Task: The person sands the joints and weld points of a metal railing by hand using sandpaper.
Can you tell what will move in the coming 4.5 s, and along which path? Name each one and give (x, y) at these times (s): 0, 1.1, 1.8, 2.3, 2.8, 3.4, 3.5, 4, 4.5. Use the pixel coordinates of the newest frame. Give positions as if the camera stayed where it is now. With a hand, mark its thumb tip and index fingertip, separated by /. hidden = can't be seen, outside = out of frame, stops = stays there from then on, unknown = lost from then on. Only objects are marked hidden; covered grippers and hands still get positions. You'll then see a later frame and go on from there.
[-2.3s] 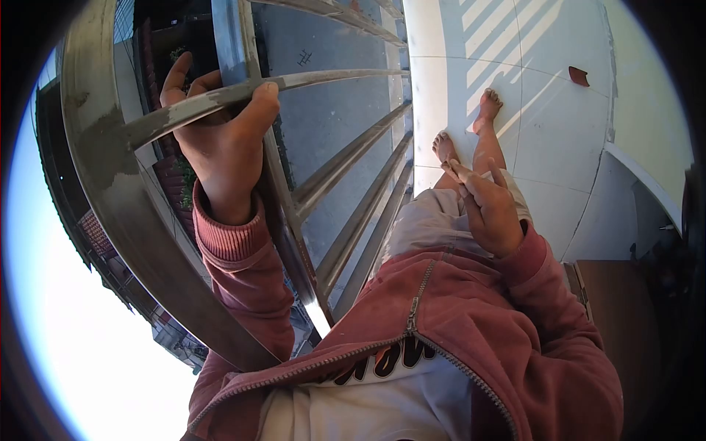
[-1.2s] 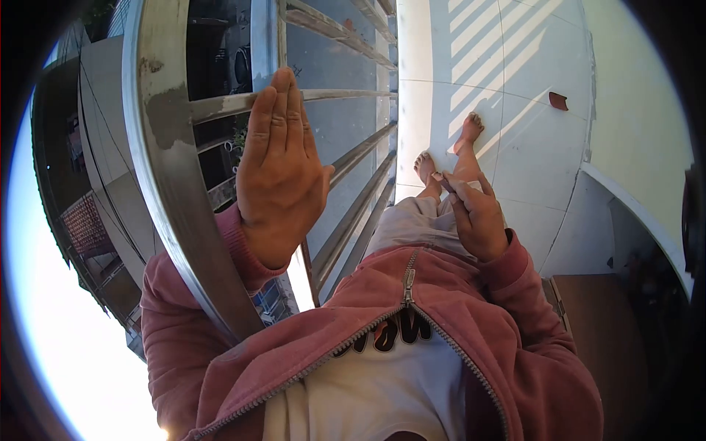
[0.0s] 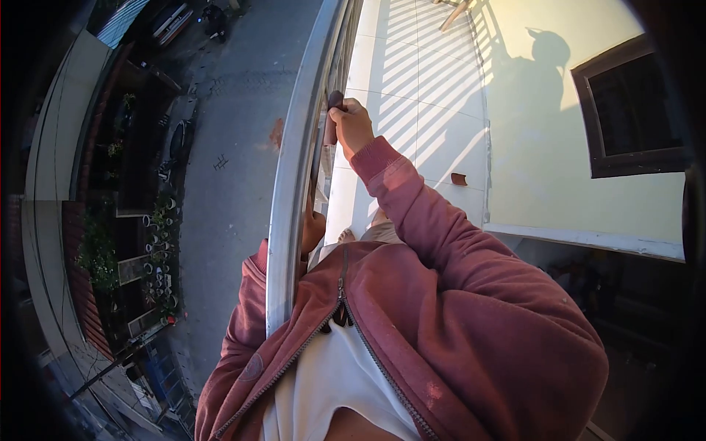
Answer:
folded reddish-brown sandpaper: (333, 115) (340, 95) (326, 113) (320, 117) (320, 111) (323, 117) (327, 100) (325, 116) (319, 115)

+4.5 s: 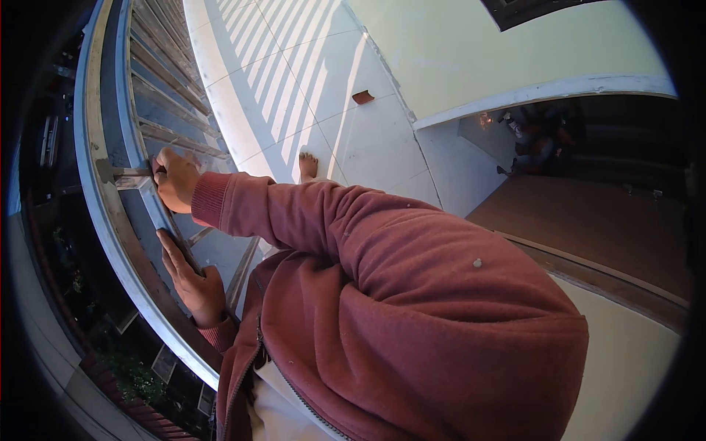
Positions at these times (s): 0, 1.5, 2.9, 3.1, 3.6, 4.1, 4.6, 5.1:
folded reddish-brown sandpaper: (157, 169) (151, 148) (155, 159) (154, 158) (161, 178) (162, 181) (162, 181) (307, 178)
left hand: (198, 270)/(160, 229) (199, 271)/(159, 229) (196, 272)/(154, 232) (197, 272)/(154, 232) (195, 270)/(153, 230) (194, 269)/(153, 231) (197, 270)/(153, 231) (170, 184)/(138, 183)
right hand: (159, 169)/(160, 163) (156, 162)/(156, 157) (154, 162)/(156, 158) (152, 160)/(153, 159) (149, 160)/(152, 157) (155, 171)/(157, 167) (152, 175)/(154, 175) (298, 173)/(297, 171)

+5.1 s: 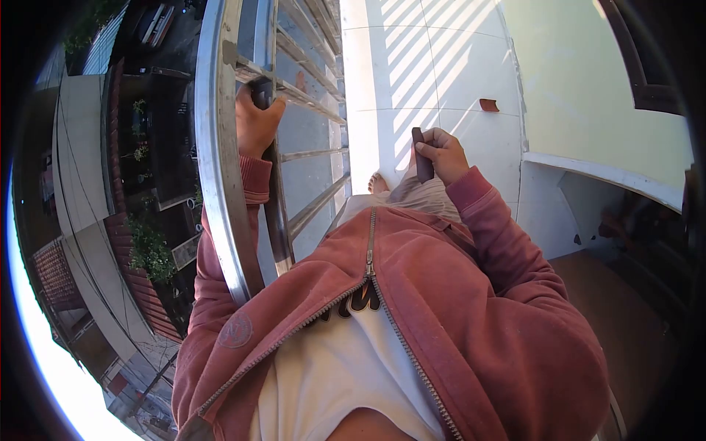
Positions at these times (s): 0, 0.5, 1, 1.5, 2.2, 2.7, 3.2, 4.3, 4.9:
folded reddish-brown sandpaper: (421, 154) (486, 129) (265, 46) (269, 74) (270, 62) (258, 75) (271, 83) (255, 76) (255, 76)
left hand: (289, 97)/(254, 82) (280, 116)/(258, 95) (280, 123)/(250, 99) (248, 131)/(246, 120) (234, 65)/(244, 64) (246, 81)/(241, 86) (243, 95)/(239, 98) (240, 85)/(239, 84) (238, 84)/(236, 88)
right hand: (416, 145)/(415, 144) (482, 121)/(480, 120) (277, 49)/(273, 50) (279, 69)/(273, 72) (276, 55)/(283, 49) (271, 70)/(282, 61) (286, 71)/(291, 66) (275, 74)/(278, 68) (273, 67)/(286, 69)

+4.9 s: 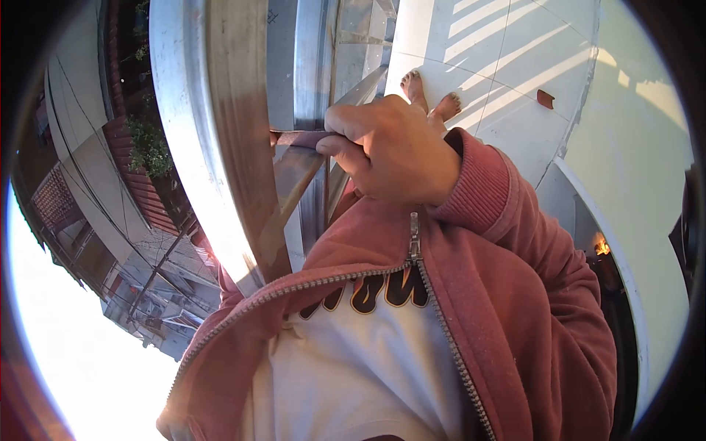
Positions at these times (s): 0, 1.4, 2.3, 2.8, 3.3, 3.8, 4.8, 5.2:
folded reddish-brown sandpaper: (302, 139) (326, 145) (309, 113) (310, 122) (310, 124) (322, 128) (324, 114) (320, 111)
left hand: (272, 138)/(267, 134) (270, 137)/(265, 137) (279, 116)/(275, 112) (277, 115)/(272, 112) (272, 114)/(270, 113) (296, 134)/(285, 130) (289, 120)/(253, 119) (306, 124)/(266, 122)
right hand: (336, 147)/(357, 153) (353, 154)/(368, 153) (351, 133)/(359, 121) (341, 141)/(359, 129) (341, 136)/(357, 124) (334, 145)/(347, 134) (321, 130)/(351, 133) (329, 132)/(362, 136)

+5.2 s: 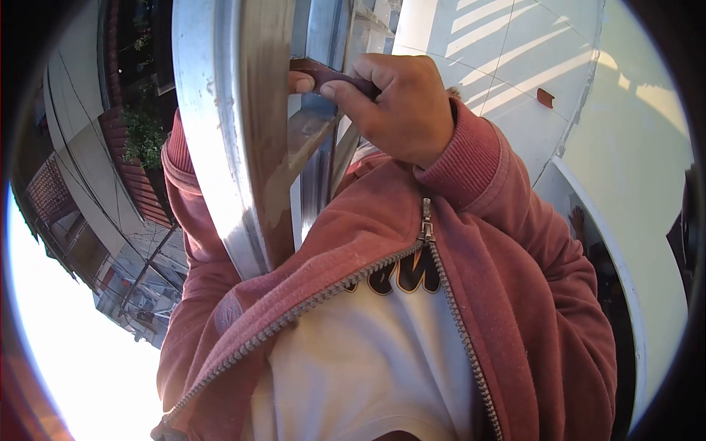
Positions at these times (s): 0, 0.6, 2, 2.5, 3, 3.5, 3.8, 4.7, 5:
folded reddish-brown sandpaper: (329, 77) (337, 93) (345, 95) (328, 92) (351, 93) (341, 90) (337, 95) (365, 91) (357, 94)
left hand: (313, 92)/(270, 88) (329, 102)/(329, 67) (328, 108)/(339, 84) (317, 103)/(328, 73) (331, 101)/(339, 71) (328, 98)/(338, 66) (308, 96)/(322, 67) (327, 101)/(337, 66) (330, 104)/(332, 66)
right hand: (338, 99)/(372, 105) (358, 105)/(382, 111) (369, 105)/(385, 107) (365, 104)/(377, 106) (377, 116)/(389, 112) (377, 115)/(389, 111) (378, 112)/(387, 111) (386, 97)/(401, 106) (386, 102)/(398, 106)

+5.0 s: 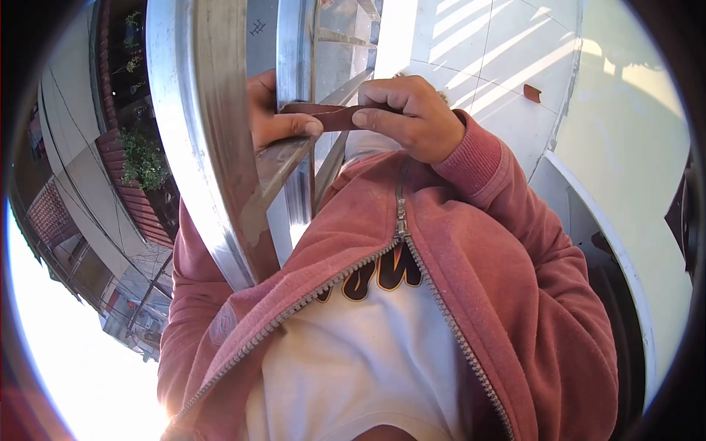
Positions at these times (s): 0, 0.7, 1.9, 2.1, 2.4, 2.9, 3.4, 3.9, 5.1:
folded reddish-brown sandpaper: (331, 116) (346, 88) (305, 87) (296, 95) (294, 77) (328, 55) (359, 101) (383, 139) outside
left hand: (306, 128)/(307, 90) (297, 93)/(298, 63) (242, 95)/(253, 31) (261, 86)/(263, 24) (277, 97)/(266, 41) (196, 111)/(210, 81) (231, 122)/(238, 95) (276, 116)/(272, 96) (292, 194)/(283, 155)
right hand: (357, 122)/(370, 124) (383, 87)/(390, 96) (338, 97)/(356, 93) (325, 105)/(343, 101) (312, 89)/(310, 54) (360, 87)/(324, 65) (312, 152)/(276, 104) (409, 122)/(369, 76) (461, 33)/outside

